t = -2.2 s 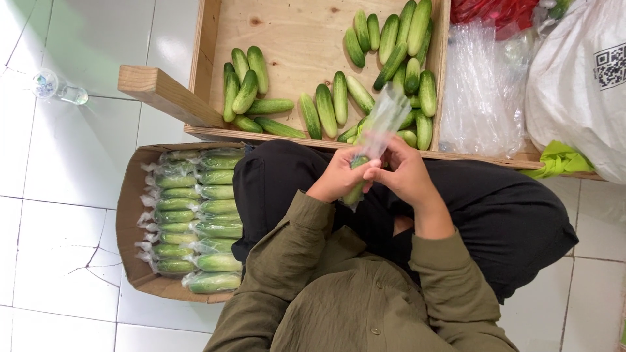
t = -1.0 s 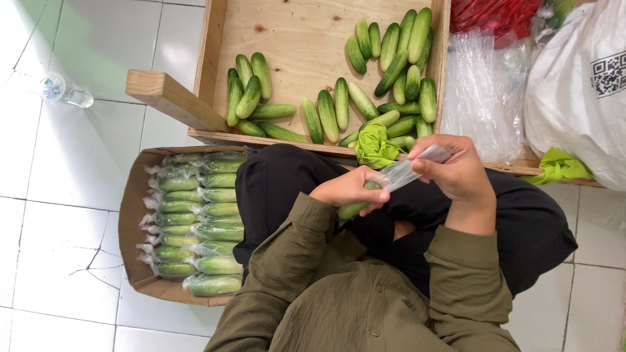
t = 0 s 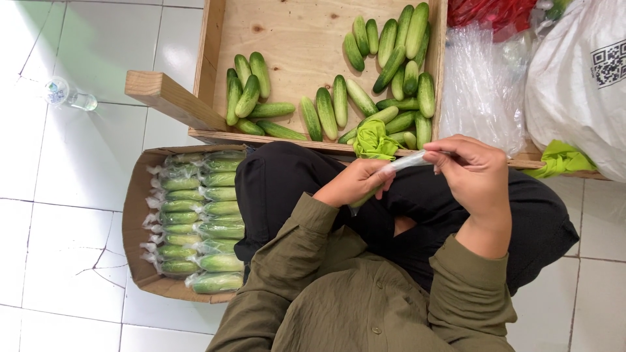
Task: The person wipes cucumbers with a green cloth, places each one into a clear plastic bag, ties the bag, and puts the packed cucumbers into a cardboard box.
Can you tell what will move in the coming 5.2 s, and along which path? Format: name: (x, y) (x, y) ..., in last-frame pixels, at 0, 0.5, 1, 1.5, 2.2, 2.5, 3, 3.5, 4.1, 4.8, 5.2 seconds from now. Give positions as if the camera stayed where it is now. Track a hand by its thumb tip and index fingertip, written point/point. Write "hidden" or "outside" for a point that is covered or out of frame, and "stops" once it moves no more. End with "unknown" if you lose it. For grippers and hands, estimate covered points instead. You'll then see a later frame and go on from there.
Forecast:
cucumber in clear plastic bag: (368, 188) (376, 188) (390, 195) (392, 208) (390, 159) (386, 155) (374, 154) (377, 164) (381, 179) (382, 190) (377, 180)
left hand: (394, 170)/(385, 189) (395, 173)/(387, 194) (403, 198)/(402, 188) (428, 221)/(425, 211) (397, 144)/(392, 139) (376, 131)/(370, 137) (372, 140)/(367, 141) (363, 152)/(359, 148) (380, 160)/(378, 158) (388, 174)/(382, 167) (378, 164)/(380, 156)
right hand: (424, 152)/(425, 148) (435, 163)/(441, 161) (476, 175)/(487, 172) (466, 172)/(475, 163) (359, 159)/(366, 147) (355, 159)/(359, 153) (374, 152)/(370, 155) (366, 159)/(368, 163) (386, 158)/(394, 162) (388, 164)/(385, 150) (387, 159)/(385, 156)

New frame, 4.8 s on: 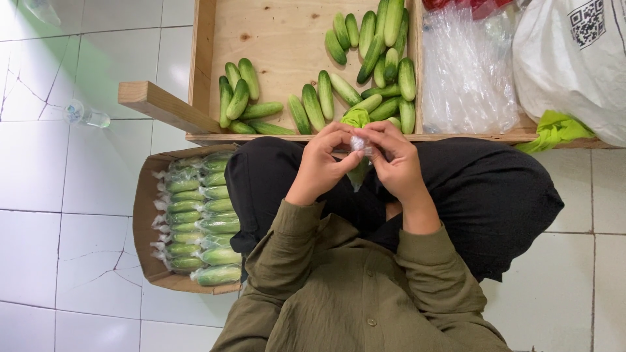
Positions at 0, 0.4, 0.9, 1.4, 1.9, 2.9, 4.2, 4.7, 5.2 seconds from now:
cucumber in clear plastic bag: (359, 168) (354, 159) (346, 170) (340, 178) (351, 183) (331, 161) (204, 207) (229, 214) (228, 221)
left hand: (364, 153)/(359, 147) (355, 144)/(355, 136) (338, 134)/(342, 128) (342, 142)/(345, 141) (360, 147)/(363, 136) (296, 129)/(314, 135) (202, 220)/(199, 219) (232, 239)/(220, 234) (202, 241)/(201, 237)
right hand: (361, 143)/(356, 129) (359, 138)/(357, 135) (349, 139)/(346, 136) (349, 143)/(347, 137) (369, 130)/(369, 134) (317, 165)/(318, 175) (197, 226)/(193, 211) (228, 227)/(227, 214) (230, 231)/(228, 223)

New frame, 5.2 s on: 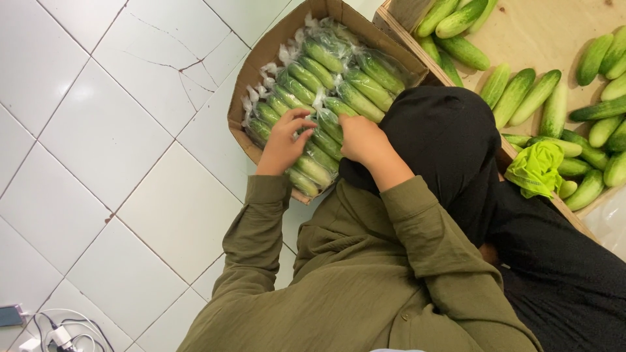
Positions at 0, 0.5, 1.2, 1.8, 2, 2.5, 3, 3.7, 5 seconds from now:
cucumber in clear plastic bag: (331, 124) (333, 122) (345, 133) stops
green cloth: (536, 169) (536, 169) (546, 160) (509, 178) (501, 179) (502, 178) (503, 178) (511, 174) (576, 157)
green cucumber: hidden hidden hidden hidden hidden hidden hidden (577, 140) (549, 173)
left hand: (312, 131)/(316, 128) (309, 126)/(313, 124) (518, 139)/(529, 142) (532, 142)/(529, 141) (523, 148)/(522, 137) (519, 145)/(511, 138) (528, 158)/(518, 147) (575, 155)/(583, 133) (593, 141)/(608, 144)
right hand: (346, 146)/(346, 135) (342, 132)/(351, 106) (537, 172)/(556, 157) (518, 192)/(509, 188) (506, 196)/(496, 188) (507, 195)/(498, 186) (507, 193)/(499, 185) (536, 194)/(538, 180) (614, 147)/(621, 151)

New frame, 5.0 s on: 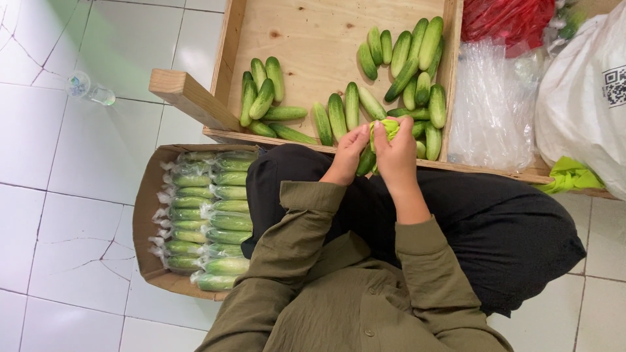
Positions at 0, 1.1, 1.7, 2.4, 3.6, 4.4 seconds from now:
green cloth: (385, 133) (391, 141) (400, 132) (370, 126) (363, 128) (347, 149)
green cucumber: (367, 159) (372, 146) (369, 133) (361, 142) (362, 137) (349, 137)
left hand: (368, 125)/(380, 119) (385, 154)/(383, 131) (364, 127)/(375, 107) (337, 112)/(376, 106) (359, 119)/(371, 109) (343, 119)/(352, 109)
right hand: (377, 123)/(389, 119) (403, 118)/(400, 140) (432, 119)/(419, 110) (366, 130)/(392, 98) (361, 131)/(381, 105) (349, 149)/(362, 122)

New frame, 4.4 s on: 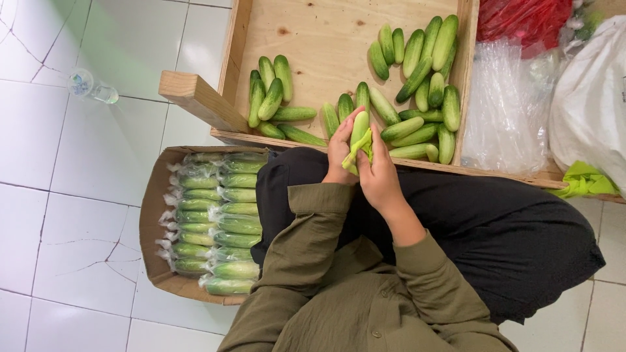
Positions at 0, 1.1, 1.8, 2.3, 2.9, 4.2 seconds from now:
green cloth: (359, 151) (366, 150) (386, 135) (406, 135) (395, 139) (400, 149)
green cucumber: (359, 137) (366, 136) (371, 149) (393, 141) (381, 143) (379, 150)
left hand: (353, 119)/(362, 108) (361, 117)/(373, 107) (373, 124)/(380, 124) (403, 133)/(400, 127) (373, 121)/(380, 115) (375, 127)/(378, 118)
right hand: (360, 151)/(374, 123) (366, 149)/(376, 122) (383, 131)/(397, 115) (419, 112)/(403, 123) (403, 121)/(387, 119) (397, 152)/(390, 150)

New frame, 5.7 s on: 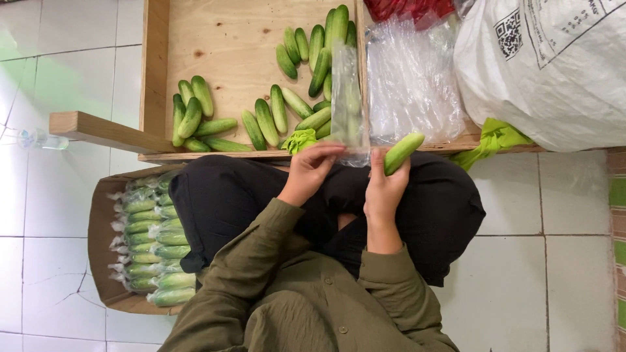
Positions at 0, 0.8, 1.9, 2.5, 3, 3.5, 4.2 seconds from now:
green cucumber: (401, 154) (340, 161) (340, 161) (317, 160) (292, 159) (282, 164) (295, 165)
clear plastic bag: (347, 106) (304, 162) (306, 164) (309, 163) (294, 183) (280, 182) (293, 154)
left hand: (335, 154)/(344, 146) (305, 160)/(306, 137) (293, 159)/(303, 159) (303, 160)/(302, 151) (312, 175)/(305, 156) (305, 175)/(298, 161) (313, 172)/(308, 152)
right hand: (377, 149)/(388, 148) (323, 169)/(330, 159) (334, 171)/(366, 161) (316, 163)/(330, 152) (272, 166)/(283, 144) (276, 173)/(281, 148) (287, 138)/(295, 140)

